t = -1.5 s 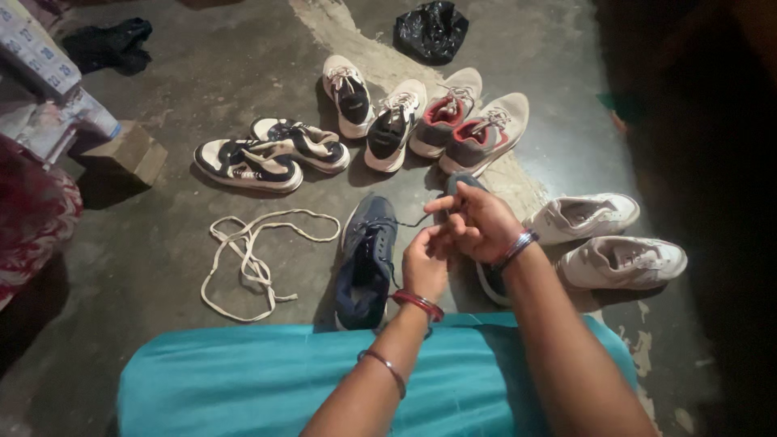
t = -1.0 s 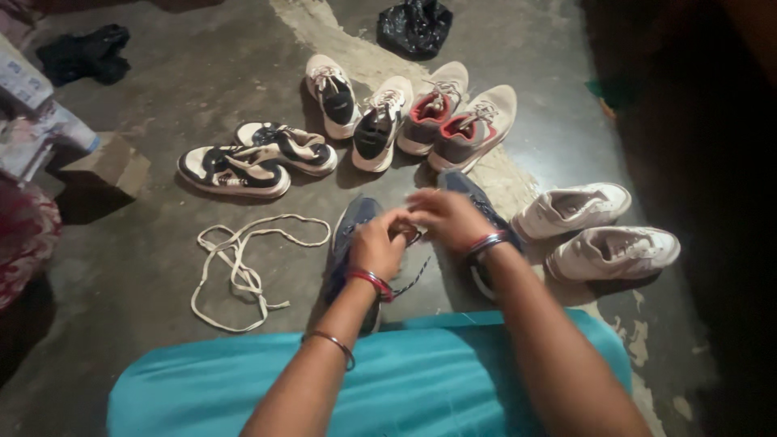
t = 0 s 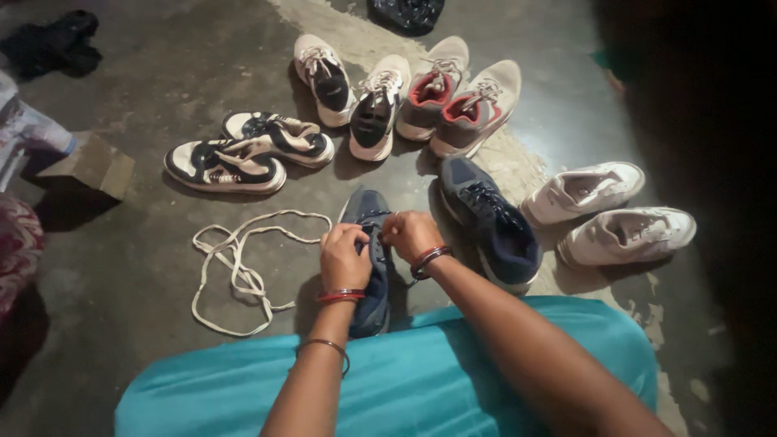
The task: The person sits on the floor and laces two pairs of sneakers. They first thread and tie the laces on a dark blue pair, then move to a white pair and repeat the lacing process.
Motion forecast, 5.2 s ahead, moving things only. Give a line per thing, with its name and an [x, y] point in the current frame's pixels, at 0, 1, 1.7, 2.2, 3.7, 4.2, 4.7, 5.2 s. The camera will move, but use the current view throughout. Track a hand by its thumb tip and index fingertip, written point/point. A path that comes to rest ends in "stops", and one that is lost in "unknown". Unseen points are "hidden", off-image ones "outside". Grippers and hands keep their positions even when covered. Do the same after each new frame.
dark blue sneaker: [370, 260] [352, 260] [353, 262] [358, 264] [368, 273] stops
dark blue shoelace: [381, 234] [373, 248] [379, 254] [382, 247] [362, 234] [358, 247] [400, 256] [423, 234]
left hand: [366, 247]/[364, 238] [356, 250]/[360, 241] [358, 247]/[360, 241] [364, 250]/[363, 243] [296, 197]/[301, 192] [289, 48]/[298, 41] [467, 129]/[459, 120] [380, 202]/[371, 184]
right hand: [388, 240]/[386, 235] [373, 238]/[367, 233] [374, 238]/[371, 233] [382, 235]/[385, 224] [396, 215]/[396, 200] [431, 183]/[424, 177] [487, 158]/[464, 136] [512, 134]/[503, 133]

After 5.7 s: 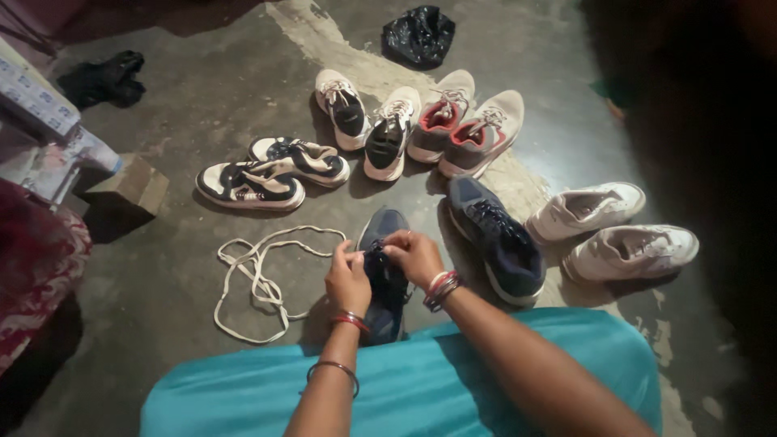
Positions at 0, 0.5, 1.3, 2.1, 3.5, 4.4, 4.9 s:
dark blue shoelace: [380, 254] [379, 251] [375, 248] [364, 241] [426, 227] [397, 258] [400, 249]
left hand: [359, 254]/[349, 241] [357, 256]/[351, 248] [368, 255]/[367, 247] [335, 200]/[339, 203] [372, 270]/[366, 250] [384, 273]/[384, 262] [359, 259]/[359, 254]
right hand: [387, 248]/[385, 243] [377, 262]/[379, 257] [380, 255]/[381, 245] [396, 226]/[395, 220] [545, 158]/[547, 155] [402, 261]/[400, 254] [426, 233]/[421, 225]

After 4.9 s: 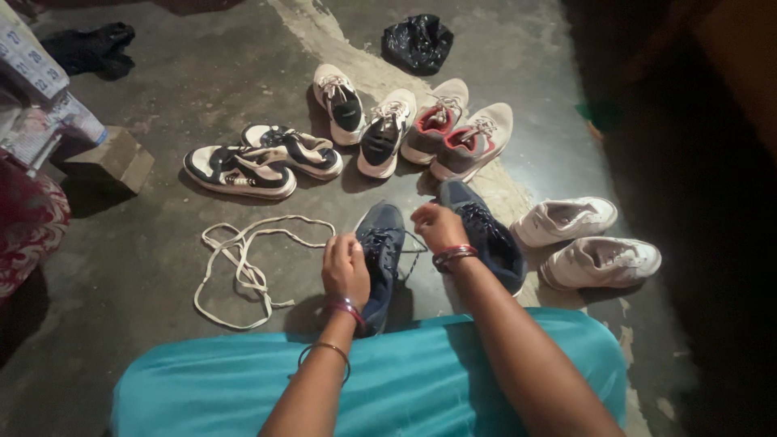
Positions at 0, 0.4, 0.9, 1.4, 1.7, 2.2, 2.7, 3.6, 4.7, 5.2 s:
dark blue sneaker: [376, 265] [380, 269] [380, 269] [380, 269] [380, 269] [386, 265] [378, 268] [381, 274] [394, 274] [393, 264]
dark blue shoelace: [395, 239] [377, 244] [378, 246] [419, 230] [431, 227] [432, 227] [372, 253] [369, 257] [400, 238] [420, 216]
left hand: [356, 245]/[355, 240] [344, 245]/[347, 244] [341, 225]/[343, 225] [439, 181]/[438, 176] [423, 201]/[428, 191] [361, 261]/[358, 244] [354, 253]/[353, 245] [359, 266]/[360, 257] [402, 180]/[405, 173] [378, 263]/[369, 244]
right hand: [419, 226]/[415, 219] [401, 221]/[410, 207] [421, 236]/[419, 230] [447, 195]/[432, 179] [485, 172]/[474, 178] [516, 156]/[513, 159] [377, 251]/[379, 248] [373, 260]/[374, 257] [417, 189]/[407, 196] [452, 165]/[438, 173]

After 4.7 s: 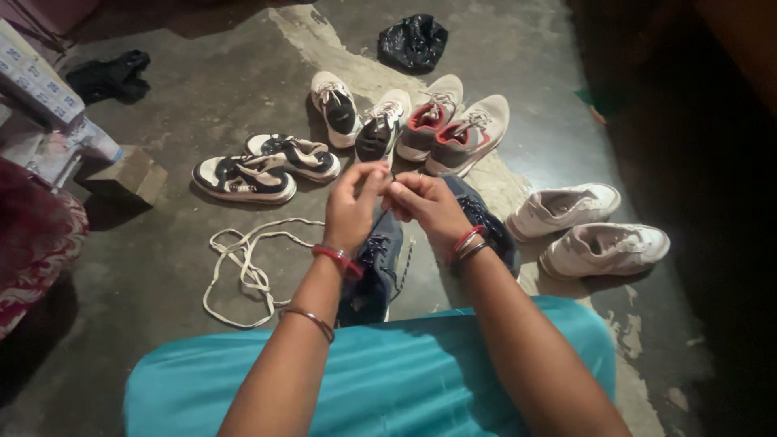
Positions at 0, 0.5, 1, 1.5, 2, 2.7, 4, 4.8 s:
dark blue sneaker: [374, 267] [380, 259] [357, 256] [356, 256] [358, 258] [358, 258] [350, 255] [350, 260]
dark blue shoelace: [381, 233] [394, 211] [392, 217] [371, 242] [376, 242] [364, 237] [351, 244] [337, 232]
left hand: [380, 178]/[385, 171] [370, 259]/[361, 242] [350, 253]/[352, 249] [359, 256]/[353, 250] [361, 256]/[361, 245] [362, 253]/[360, 244] [302, 202]/[308, 201] [276, 202]/[280, 205]
right hand: [393, 185]/[384, 193] [421, 160]/[410, 168] [426, 174]/[434, 171] [376, 246]/[385, 240] [384, 244]/[383, 241] [376, 248]/[371, 244] [412, 194]/[407, 183] [376, 245]/[382, 246]

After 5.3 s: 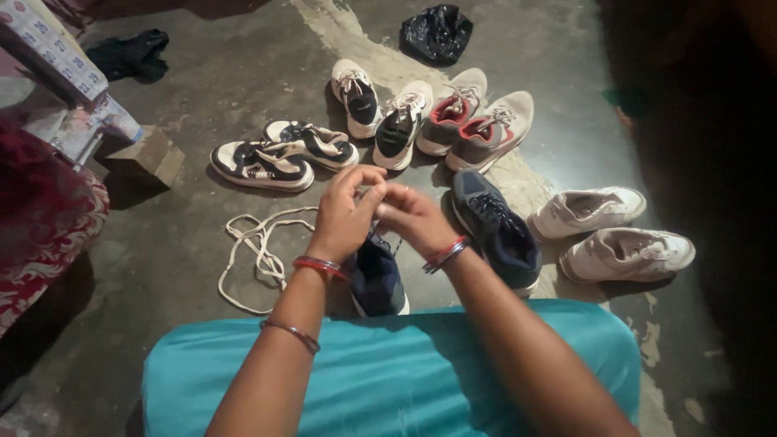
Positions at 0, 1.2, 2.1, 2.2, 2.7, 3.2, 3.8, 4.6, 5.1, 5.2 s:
dark blue sneaker: [374, 265] [375, 257] [375, 254] [375, 254] [379, 257] [376, 255] [386, 251] [386, 256] [374, 256] [374, 259]
dark blue shoelace: [376, 231] [368, 230] [362, 225] [361, 224] [363, 233] [371, 232] stops
left hand: [380, 189]/[378, 185] [343, 252]/[348, 252] [354, 256]/[355, 244] [351, 251]/[354, 244] [360, 256]/[362, 248] [270, 231]/[269, 228] [365, 260]/[359, 235] [376, 260]/[378, 252] [375, 267]/[355, 236] [369, 272]/[352, 241]
right hand: [382, 209]/[370, 197] [369, 251]/[371, 244] [368, 254]/[369, 247] [367, 252]/[372, 244] [375, 250]/[376, 243] [419, 227]/[415, 221] [414, 249]/[418, 243] [404, 251]/[414, 243] [388, 253]/[389, 232] [383, 260]/[374, 249]

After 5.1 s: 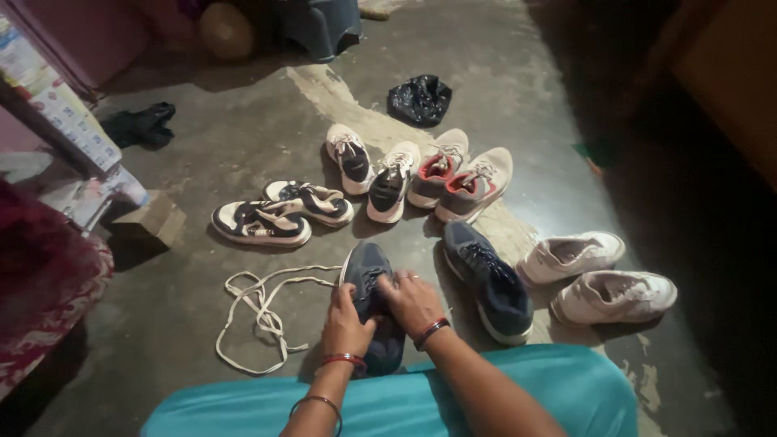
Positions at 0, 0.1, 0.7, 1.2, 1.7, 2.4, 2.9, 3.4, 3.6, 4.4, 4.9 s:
left hand: [374, 317]/[354, 286] [368, 321]/[351, 292] [360, 318]/[349, 306] [353, 305]/[349, 316] [356, 288]/[353, 286] [357, 281]/[355, 277] [355, 302]/[352, 300] [364, 293]/[361, 289] stops
right hand: [386, 302]/[386, 282] [382, 309]/[373, 299] [367, 310]/[361, 297] [389, 303]/[387, 292] [396, 304]/[397, 274] [396, 305]/[394, 285] [402, 307]/[406, 300] [396, 288]/[392, 283] stops

